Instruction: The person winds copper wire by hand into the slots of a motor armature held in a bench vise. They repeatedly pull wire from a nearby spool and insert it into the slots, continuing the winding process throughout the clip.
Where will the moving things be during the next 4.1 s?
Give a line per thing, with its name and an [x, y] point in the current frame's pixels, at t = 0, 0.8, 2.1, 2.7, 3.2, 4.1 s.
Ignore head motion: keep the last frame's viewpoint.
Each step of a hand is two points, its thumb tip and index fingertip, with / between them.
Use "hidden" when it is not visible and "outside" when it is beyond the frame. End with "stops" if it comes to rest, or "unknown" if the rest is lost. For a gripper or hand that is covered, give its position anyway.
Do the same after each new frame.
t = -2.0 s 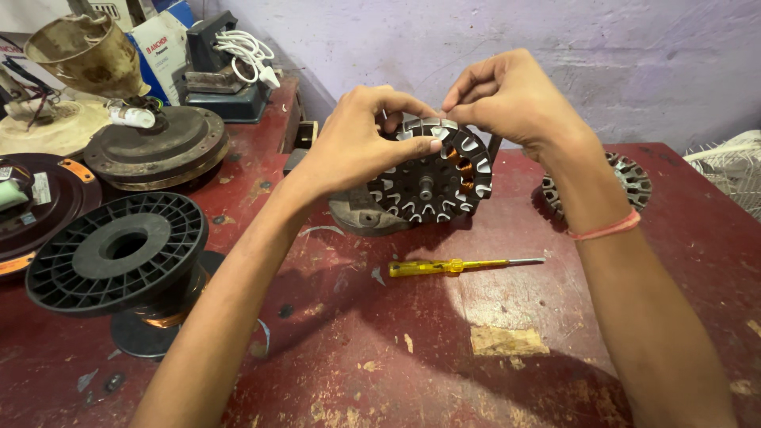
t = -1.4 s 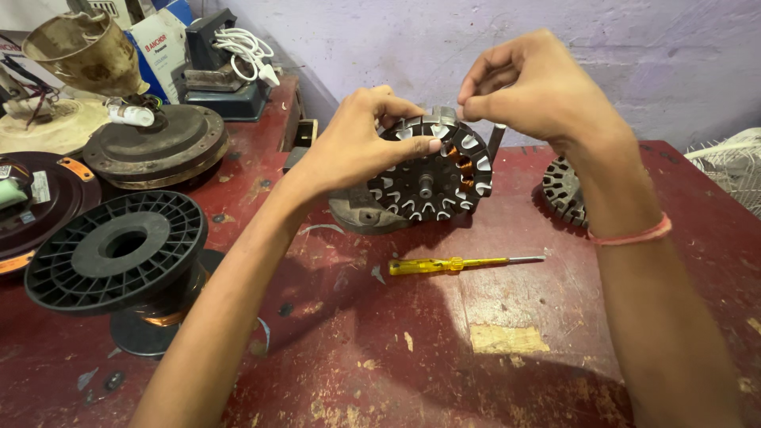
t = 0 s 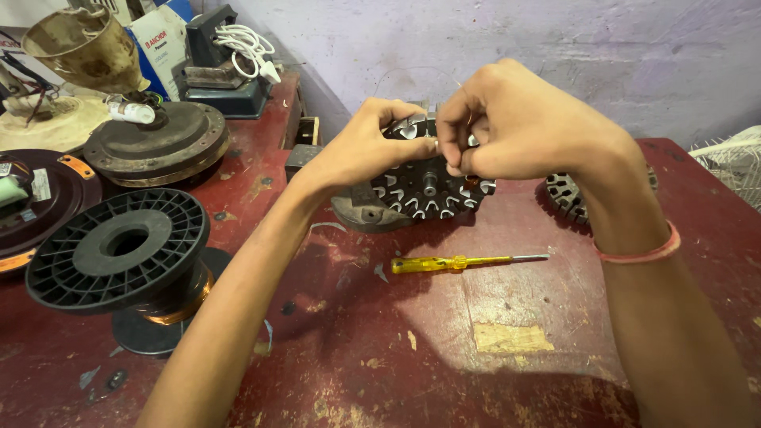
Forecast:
thin copper wire: [453, 166] [435, 171] [430, 103] [428, 106] [444, 110] [466, 112]
left hand: [432, 146]/[433, 143] [428, 145]/[428, 124] [436, 137]/[420, 110] [441, 150]/[420, 112] [444, 148]/[437, 131] [442, 147]/[426, 136]
right hand: [471, 159]/[458, 163] [456, 169]/[447, 167] [449, 95]/[449, 90] [437, 106]/[443, 84] [453, 117]/[443, 101] [477, 114]/[474, 105]

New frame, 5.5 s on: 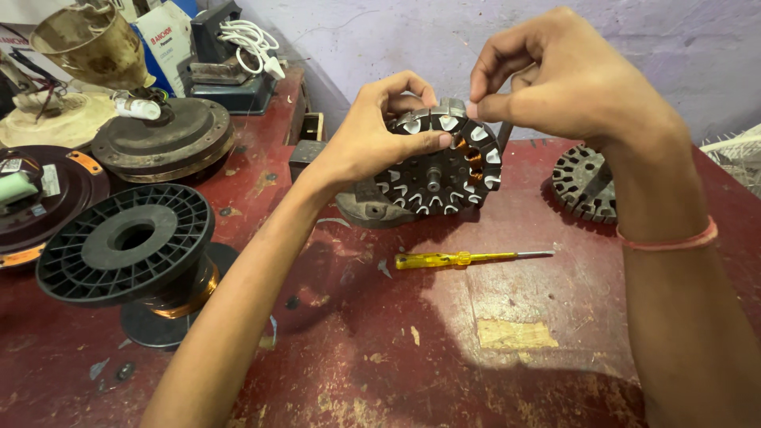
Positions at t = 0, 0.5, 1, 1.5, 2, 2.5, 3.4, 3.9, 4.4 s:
thin copper wire: [470, 109] [458, 123] [443, 145] [430, 121] [426, 98] [425, 101] [456, 102] [464, 102] [467, 142]
left hand: [446, 147]/[429, 112] [448, 148]/[429, 112] [445, 159]/[430, 107] [463, 142]/[442, 111] [441, 137]/[441, 106] [430, 130]/[438, 113] [437, 134]/[444, 111] [435, 133]/[436, 139] [435, 132]/[428, 129]
right hand: [479, 112]/[478, 101] [468, 129]/[472, 120] [456, 151]/[463, 147] [443, 128]/[443, 119] [428, 99]/[442, 88] [430, 101]/[442, 93] [456, 104]/[462, 96] [471, 103]/[489, 88] [481, 148]/[495, 135]

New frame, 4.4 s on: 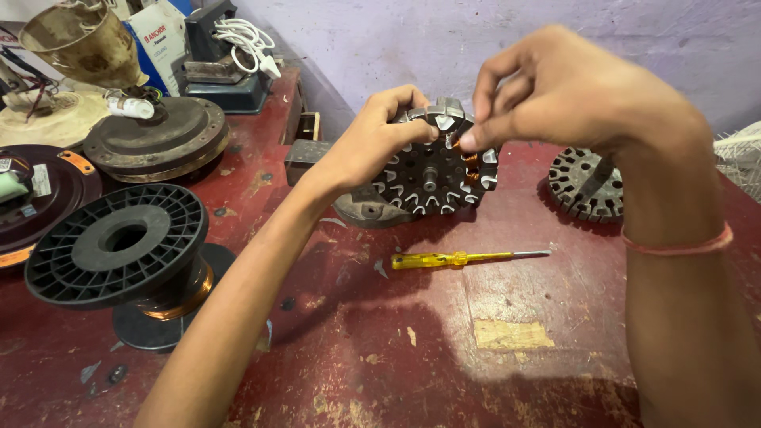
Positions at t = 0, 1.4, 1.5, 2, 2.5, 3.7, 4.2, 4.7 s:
thin copper wire: [464, 140] [427, 129] [428, 126] [414, 141] [414, 132] [426, 105] [421, 111] [434, 113]
left hand: [431, 131]/[424, 128] [455, 156]/[432, 123] [455, 155]/[432, 124] [456, 166]/[434, 121] [446, 141]/[426, 115] [440, 143]/[444, 117] [453, 145]/[453, 112] [454, 142]/[445, 127]
right hand: [477, 147]/[491, 134] [431, 134]/[442, 122] [431, 130]/[442, 119] [416, 149]/[431, 138] [413, 136]/[432, 125] [429, 106]/[450, 97] [425, 117]/[445, 104] [440, 116]/[462, 102]

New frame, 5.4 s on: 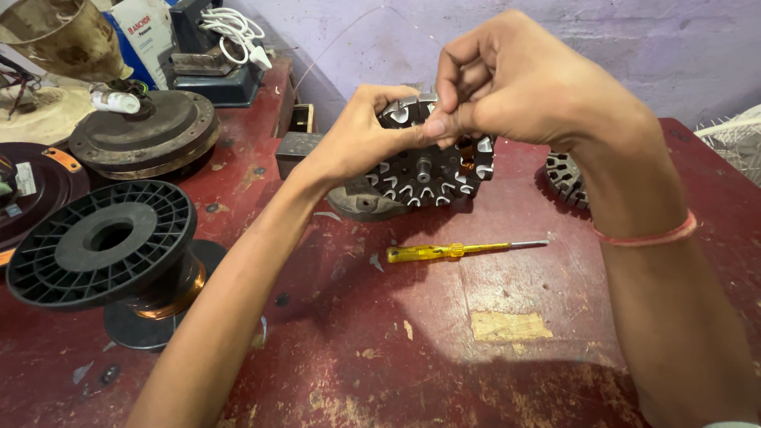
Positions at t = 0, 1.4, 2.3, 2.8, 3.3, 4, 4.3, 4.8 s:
thin copper wire: [430, 121] [423, 77] [442, 91] [442, 94] [449, 86] [455, 101] [452, 105] [427, 117]
left hand: [437, 133]/[439, 124] [434, 126]/[443, 108] [450, 128]/[437, 108] [446, 142]/[437, 125] [444, 133]/[432, 122] [442, 137]/[432, 126] [441, 137]/[437, 116] [449, 145]/[424, 124]
right hand: [443, 131]/[453, 120] [432, 64]/[457, 46] [456, 88]/[462, 72] [448, 92]/[468, 68] [456, 85]/[459, 70] [465, 100]/[465, 86] [463, 106]/[464, 93] [445, 115]/[438, 106]

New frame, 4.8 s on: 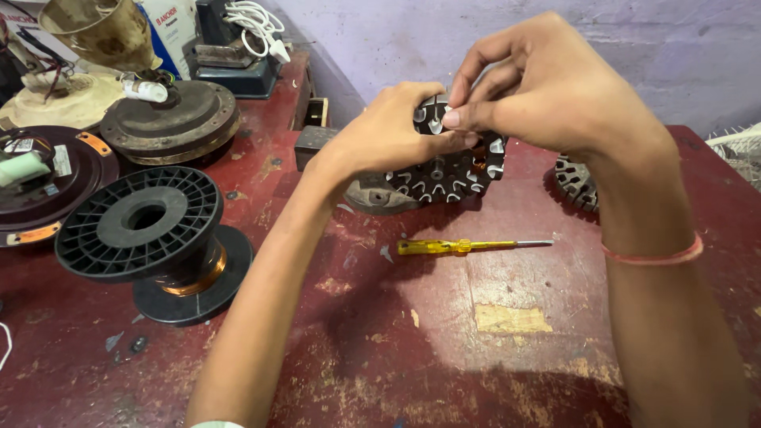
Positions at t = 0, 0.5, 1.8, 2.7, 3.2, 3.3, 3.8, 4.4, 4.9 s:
thin copper wire: [447, 117] [430, 118] [437, 89] [444, 86] [438, 84] [444, 78] [456, 91] [476, 88] [477, 96]
left hand: [466, 144]/[442, 122] [455, 133]/[463, 115] [446, 101]/[444, 101] [439, 112]/[436, 89] [454, 128]/[443, 101] [451, 127]/[437, 109] [457, 130]/[434, 92] [452, 135]/[453, 95] [456, 134]/[452, 97]
right hand: [466, 115]/[458, 106] [437, 122]/[444, 112] [440, 89]/[455, 78] [448, 86]/[465, 78] [446, 84]/[458, 73] [446, 74]/[461, 60] [449, 90]/[464, 81] [485, 96]/[498, 79] [487, 101]/[496, 86]

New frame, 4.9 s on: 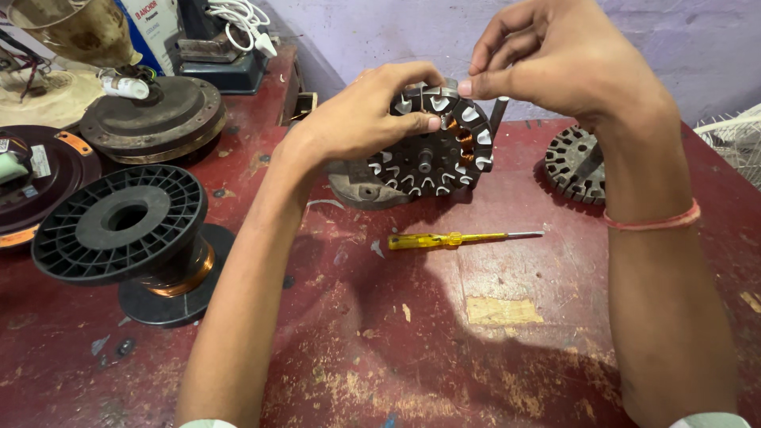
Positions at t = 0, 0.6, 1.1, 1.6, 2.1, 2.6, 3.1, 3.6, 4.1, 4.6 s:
thin copper wire: [463, 87] [452, 127] [436, 130] [425, 76] [424, 79] [421, 82] [421, 80] [439, 76] [461, 78] [464, 82]
left hand: [442, 125]/[438, 88] [440, 126]/[440, 82] [437, 142]/[442, 94] [438, 102]/[439, 82] [430, 106]/[430, 86] [420, 112]/[421, 92] [425, 106]/[417, 87] [422, 110]/[426, 71] [426, 113]/[442, 90] [425, 110]/[437, 92]
right hand: [472, 92]/[481, 76] [470, 126]/[458, 121] [458, 128]/[447, 128] [438, 72]/[444, 64] [429, 74]/[441, 62] [426, 79]/[438, 70] [423, 74]/[438, 66] [441, 76]/[450, 64] [471, 81]/[461, 72] [474, 84]/[467, 71]

